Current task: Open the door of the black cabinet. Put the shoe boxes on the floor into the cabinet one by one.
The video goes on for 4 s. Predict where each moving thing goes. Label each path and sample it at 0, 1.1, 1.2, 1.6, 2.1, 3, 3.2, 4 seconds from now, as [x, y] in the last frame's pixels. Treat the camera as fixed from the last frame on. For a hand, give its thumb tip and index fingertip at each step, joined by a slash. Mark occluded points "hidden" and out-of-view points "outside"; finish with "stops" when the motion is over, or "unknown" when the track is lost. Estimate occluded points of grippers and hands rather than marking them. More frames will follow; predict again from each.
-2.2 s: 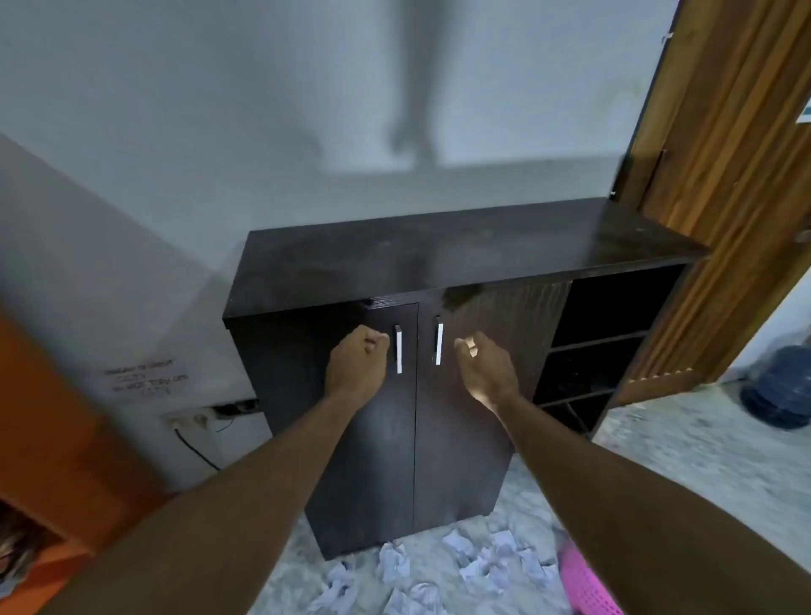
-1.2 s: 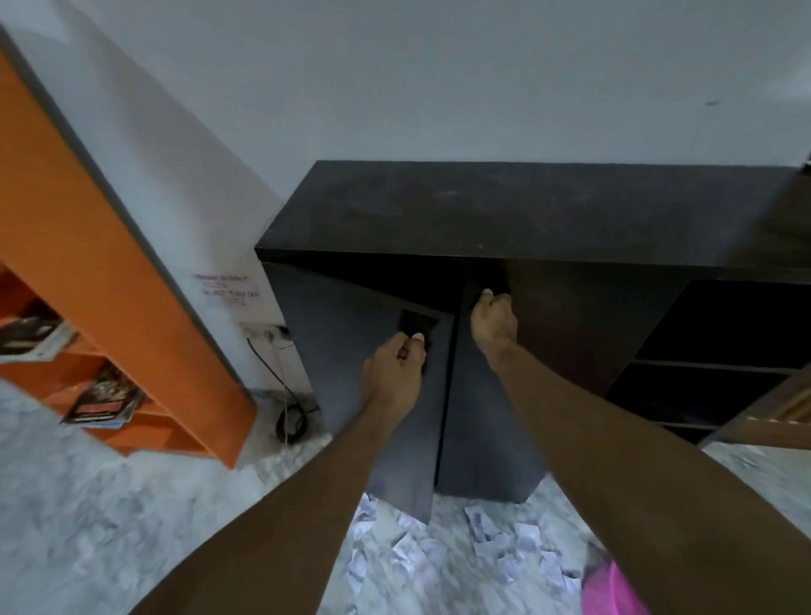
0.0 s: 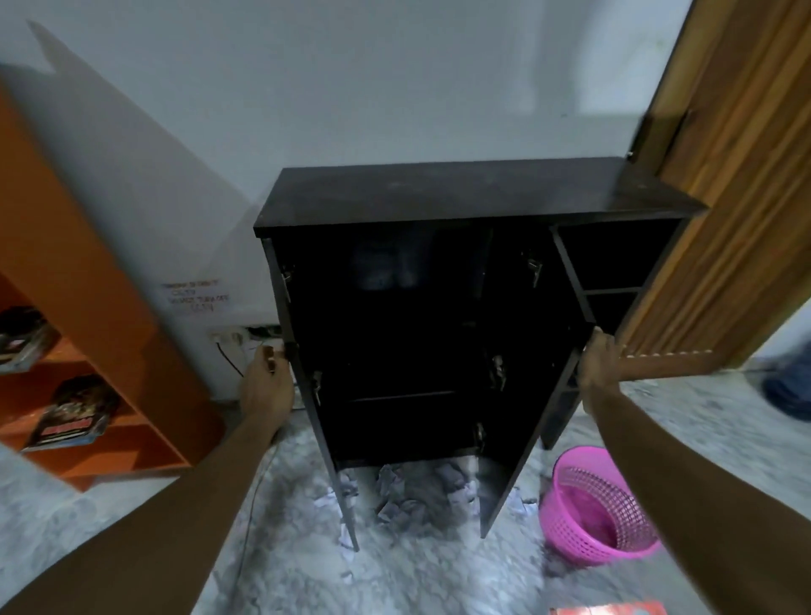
black cabinet door (left-hinged): [310, 406] [262, 422] stops
black cabinet door (right-hinged): [551, 380] [541, 364] stops
dark gray Onitsuka Tiger shoe box: hidden hidden hidden hidden outside outside outside [471, 611]
left hand: [278, 353]/[285, 362] [314, 347]/[302, 317] [355, 356]/[351, 330] [461, 409]/[465, 393] [516, 566]/[525, 557] outside outside [455, 562]/[464, 557]
right hand: [597, 327]/[581, 334] [492, 364]/[491, 359] [493, 364]/[490, 359] [537, 424]/[532, 421] outside outside outside outside

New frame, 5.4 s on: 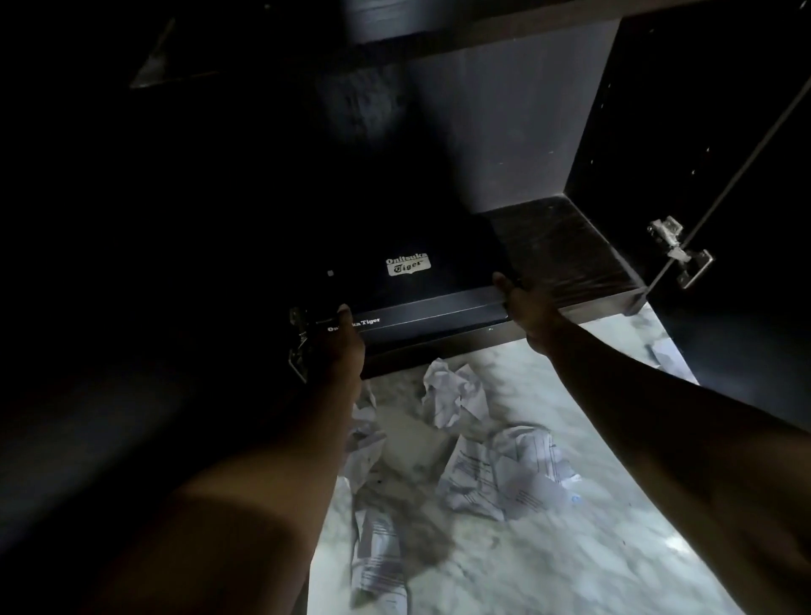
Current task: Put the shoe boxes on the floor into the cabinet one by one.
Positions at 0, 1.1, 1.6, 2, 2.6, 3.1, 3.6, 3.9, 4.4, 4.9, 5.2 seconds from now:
dark gray Onitsuka Tiger shoe box: [412, 279] [414, 370] stops
tan cardboard shoe box with diamond logo: hidden hidden hidden hidden hidden [693, 400] [398, 270] [382, 267] [351, 345] stops
left hand: [338, 301]/[329, 321] [680, 453]/[695, 465] outside unknown
right hand: [487, 273]/[492, 275] outside/[799, 470] unknown

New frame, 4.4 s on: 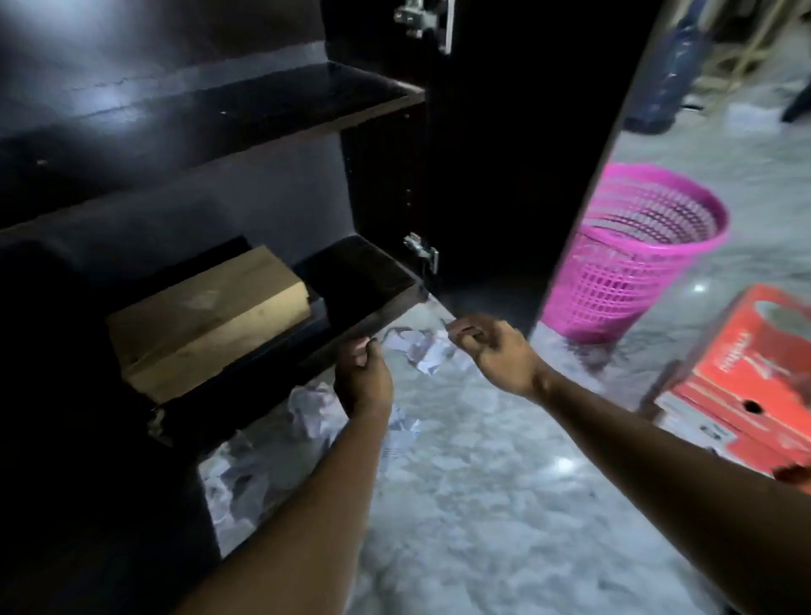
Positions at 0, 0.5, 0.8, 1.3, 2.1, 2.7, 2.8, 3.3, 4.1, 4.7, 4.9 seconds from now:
black Foamies shoe box: outside outside outside outside [424, 347] [228, 258] [219, 265] [210, 261] [187, 278] stops
left hand: [368, 344]/[370, 347] outside/[804, 543] outside outside/[739, 526] [352, 342]/[312, 317] [162, 290]/[104, 297] [153, 297]/[90, 305] [210, 283]/[193, 257] [283, 264]/[267, 249] [663, 384]/[670, 374] [747, 384]/[704, 370]
right hand: [455, 336]/[447, 338] outside outside outside [507, 379]/[516, 380] [308, 259]/[317, 245] [299, 256]/[312, 245] [262, 228]/[299, 233] [334, 259]/[338, 258] [762, 414]/[755, 412] [810, 436]/outside

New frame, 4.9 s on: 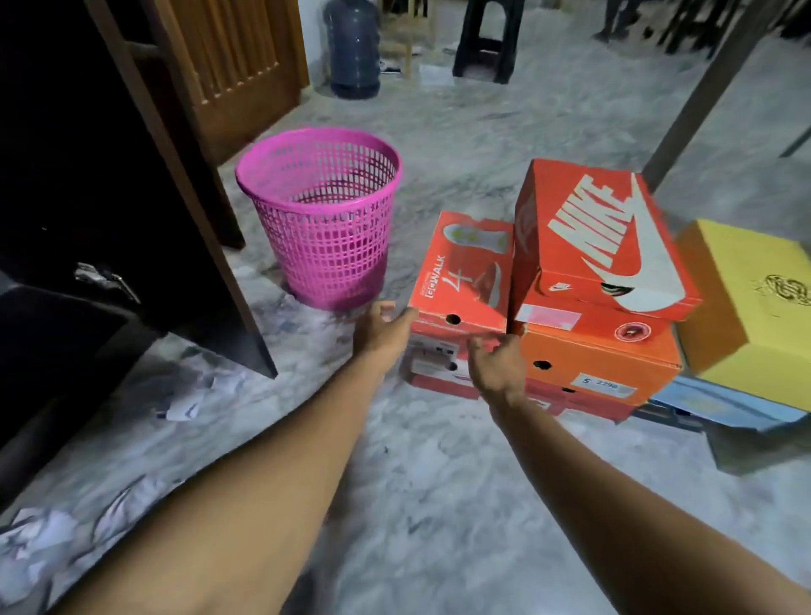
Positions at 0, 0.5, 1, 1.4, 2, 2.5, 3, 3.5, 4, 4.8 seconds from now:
red Skechers GoWalk 4 shoe box: [464, 279] [461, 282] [438, 333] [389, 393] [111, 450] [34, 365] [6, 358] outside [42, 339] [42, 339]
white Skechers Arch Fit shoe box: [440, 372] [440, 372] [440, 372] [440, 372] [440, 372] [440, 372] [440, 372] [440, 372] [440, 372] [460, 322]
left hand: [420, 306]/[400, 305] [428, 308]/[413, 308] [406, 361]/[403, 360] [331, 395]/[347, 392] outside/[20, 426] outside/[5, 395] [5, 382]/[5, 412] [48, 404]/outside [137, 381]/[125, 357] [430, 353]/[421, 338]
right hand: [467, 328]/[484, 338] [477, 314]/[497, 334] [465, 373]/[453, 379] [432, 322]/[419, 331] [88, 363]/[133, 351] [93, 369]/[111, 379] [75, 339]/[99, 365] [37, 346]/[43, 363] [158, 379]/[155, 386] [466, 359]/[481, 359]

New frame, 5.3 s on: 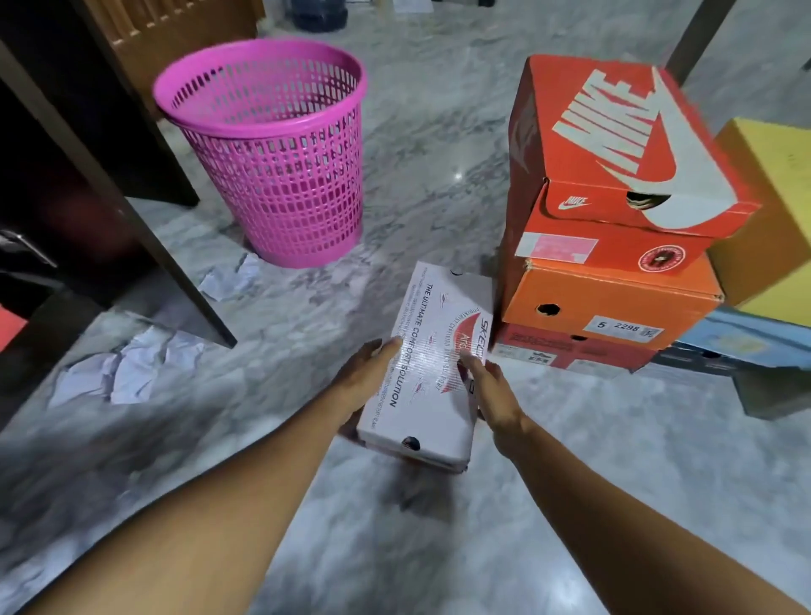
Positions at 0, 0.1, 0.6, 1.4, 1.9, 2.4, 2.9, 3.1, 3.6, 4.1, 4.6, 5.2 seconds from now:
white Skechers Arch Fit shoe box: [431, 361] [430, 359] [391, 372] outside outside outside outside outside stops
red Nike shoe box: [623, 152] [623, 152] [623, 152] [623, 152] [623, 152] [623, 152] [623, 152] [623, 152] [623, 152] [640, 120] [621, 148] [531, 215]
left hand: [403, 331]/[394, 344] [412, 334]/[412, 333] [332, 375]/[320, 338] outside outside outside outside outside [154, 259]/[140, 205] [584, 166]/[522, 177] [573, 151]/[534, 171] [271, 118]/[319, 174]
right hand: [458, 349]/[457, 362] [452, 352]/[450, 358] [419, 394]/[440, 353] outside outside outside outside outside [217, 210]/[223, 214] [759, 153]/[771, 177] [693, 201]/[711, 219] outside/[707, 196]

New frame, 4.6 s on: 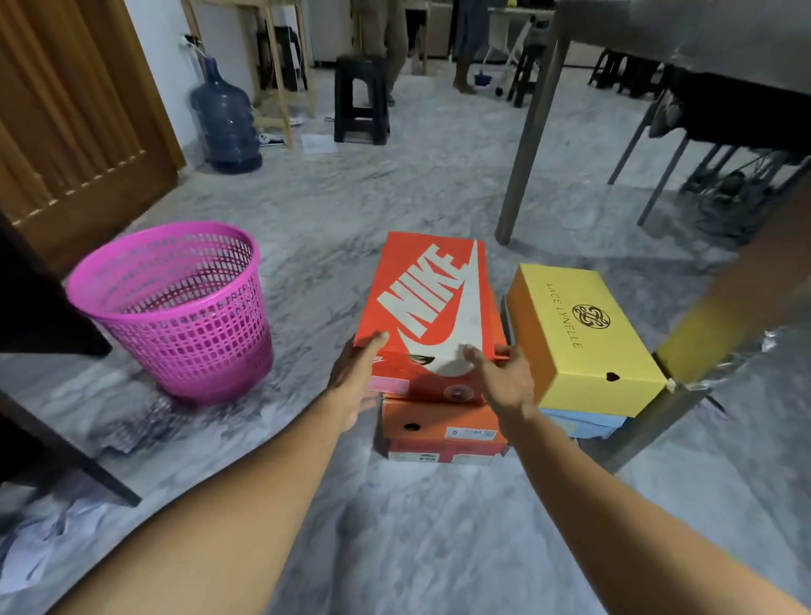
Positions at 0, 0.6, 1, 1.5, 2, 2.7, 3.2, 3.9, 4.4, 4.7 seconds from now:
red Nike shoe box: [431, 311] [319, 413] outside hidden hidden hidden hidden hidden hidden hidden
orange Dr. Osha shoe box: [444, 422] [444, 422] [444, 422] [444, 422] [444, 422] [444, 422] [444, 422] [444, 422] [444, 422] [438, 350]
left hand: [387, 327]/[374, 332] [139, 396]/[185, 399] outside unknown
right hand: [472, 350]/[491, 357] [466, 344]/[450, 369] [127, 496]/[192, 436] outside unknown

